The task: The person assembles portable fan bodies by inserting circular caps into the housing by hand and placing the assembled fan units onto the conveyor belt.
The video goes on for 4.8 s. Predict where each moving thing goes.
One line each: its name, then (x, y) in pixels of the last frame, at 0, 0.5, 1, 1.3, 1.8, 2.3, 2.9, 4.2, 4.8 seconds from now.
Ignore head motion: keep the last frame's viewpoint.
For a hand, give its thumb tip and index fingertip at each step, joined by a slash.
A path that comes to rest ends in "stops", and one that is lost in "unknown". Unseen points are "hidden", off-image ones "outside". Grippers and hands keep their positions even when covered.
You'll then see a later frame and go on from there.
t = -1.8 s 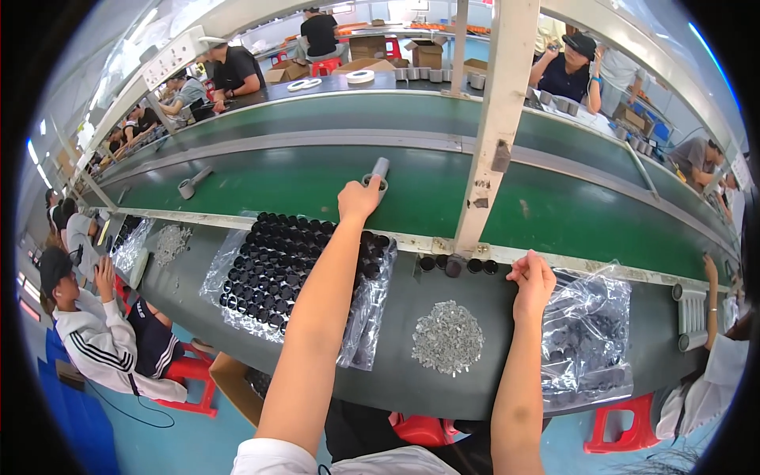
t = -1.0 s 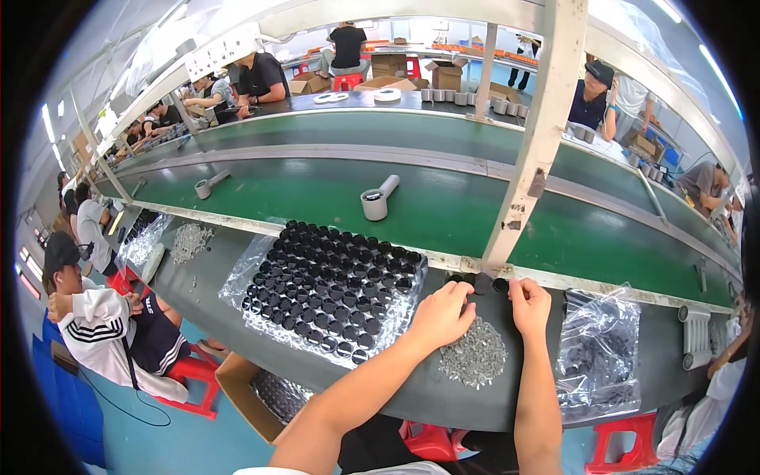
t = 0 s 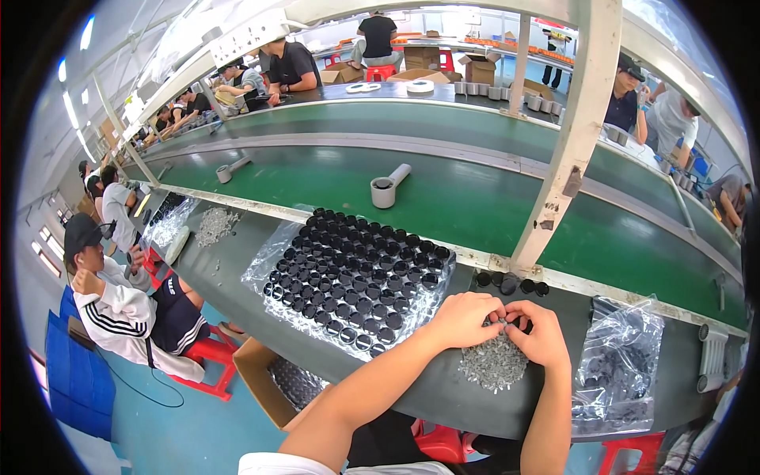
left hand: (499, 330)/(497, 318) (496, 322)/(498, 315) (503, 332)/(500, 318) (501, 329)/(499, 321) (501, 323)/(501, 317) (502, 318)/(502, 309) (505, 310)/(505, 304) stops
right hand: (510, 331)/(509, 311) (511, 322)/(509, 309) (522, 309)/(521, 297) (522, 309)/(521, 298) (520, 311)/(519, 300) (515, 314)/(514, 306) (512, 311)/(513, 297) stops

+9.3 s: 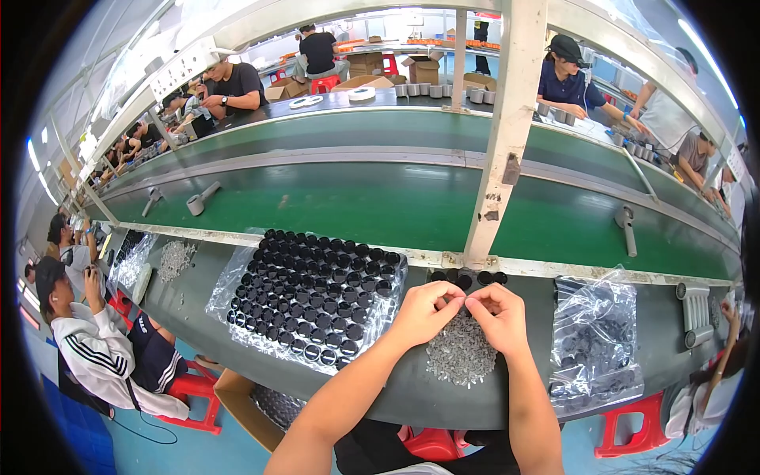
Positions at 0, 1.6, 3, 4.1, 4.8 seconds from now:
gray portable fan body: (627, 228) (627, 228) (627, 228) (562, 253) (433, 289)
right hand: (469, 301)/(471, 300) (468, 311)/(470, 304) (564, 239)/(562, 234) (554, 286)/(551, 277) (495, 279)/(491, 270)

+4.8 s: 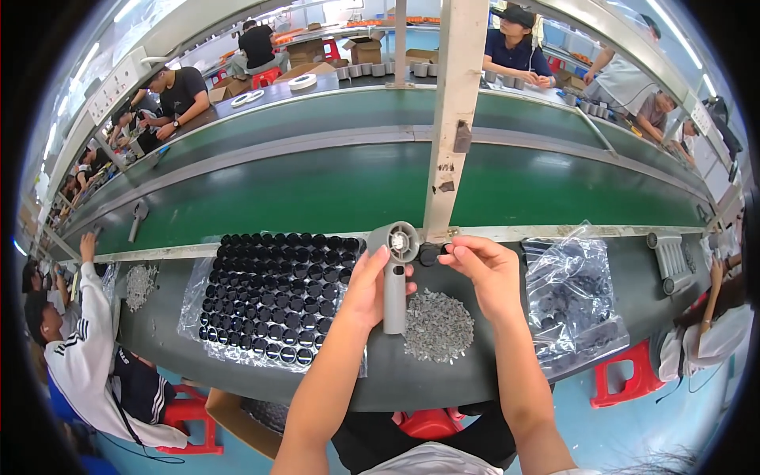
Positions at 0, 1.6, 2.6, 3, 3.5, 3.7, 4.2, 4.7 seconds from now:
gray portable fan body: (395, 271) (418, 278) (416, 281) (411, 278) (382, 264) (329, 248) (294, 256) (351, 263)
black circular cap: hidden hidden hidden hidden hidden hidden (361, 268) (421, 265)
left hand: (384, 245)/(397, 243) (422, 266)/(422, 260) (417, 261)/(423, 264) (404, 254)/(417, 262) (388, 245)/(400, 249) (326, 230)/(344, 231) (293, 234)/(305, 234) (351, 238)/(366, 236)
right hand: (460, 250)/(454, 241) (441, 277)/(443, 272) (436, 273)/(438, 265) (432, 289)/(420, 262) (438, 272)/(435, 243) (397, 274)/(392, 266) (353, 273)/(355, 270) (435, 254)/(420, 258)

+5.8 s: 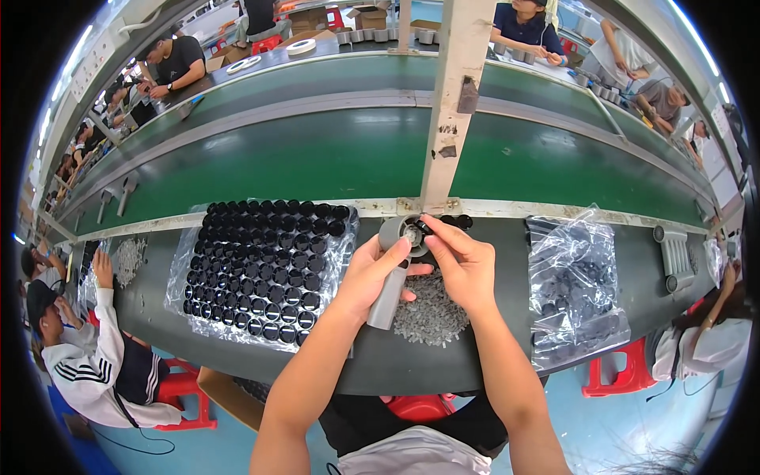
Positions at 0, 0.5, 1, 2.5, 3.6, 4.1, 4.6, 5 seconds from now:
gray portable fan body: (394, 266) (392, 266) (394, 266) (404, 259) (402, 282) (392, 282) (396, 287) (389, 288)
black circular cap: (419, 228) (412, 235) (411, 235) (423, 255) (425, 267) (414, 272) (418, 278) (412, 281)
left hand: (407, 237)/(412, 235) (396, 227)/(411, 232) (392, 226)/(408, 233) (415, 259)/(404, 222) (399, 240)/(417, 240) (392, 238)/(412, 250) (402, 246)/(419, 253) (395, 246)/(413, 250)
right hand: (430, 239)/(427, 216) (424, 250)/(417, 230) (423, 251)/(413, 232) (424, 254)/(419, 220) (422, 263)/(410, 223) (403, 286)/(401, 229) (417, 275)/(403, 233) (405, 293)/(396, 238)

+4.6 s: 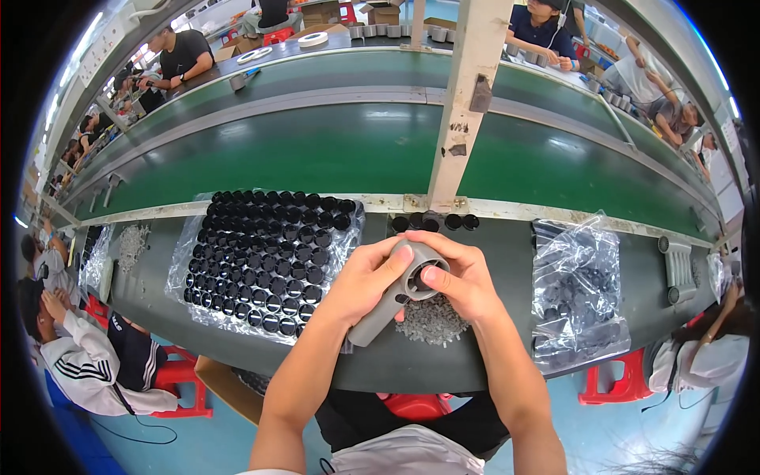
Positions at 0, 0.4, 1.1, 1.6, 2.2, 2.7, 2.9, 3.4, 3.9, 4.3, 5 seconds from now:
gray portable fan body: (401, 285) (394, 285) (400, 285) (429, 263) (359, 150) (350, 134) (340, 134) stops
black circular cap: (424, 277) (417, 279) (426, 277) (450, 257) (364, 125) (351, 114) (341, 114) stops
black circular cap: hidden hidden hidden hidden hidden hidden hidden (306, 327) (306, 327) (309, 332) (285, 333)
left hand: (409, 244)/(426, 252) (402, 243)/(419, 249) (410, 246)/(423, 250) (413, 276)/(410, 251) (351, 157)/(357, 182) (350, 151)/(352, 158) (341, 170)/(324, 158) (308, 305)/(298, 256) (306, 307)/(300, 278) (314, 337)/(308, 335) (307, 329)/(303, 327)
right hand: (423, 273)/(410, 231) (409, 292)/(404, 236) (422, 274)/(408, 237) (442, 247)/(437, 218) (459, 218)/(454, 227) (451, 221)/(450, 236) (455, 220)/(452, 234) (450, 223)/(450, 238) (452, 223)/(452, 238) (450, 224)/(450, 240) (353, 342)/(339, 330)

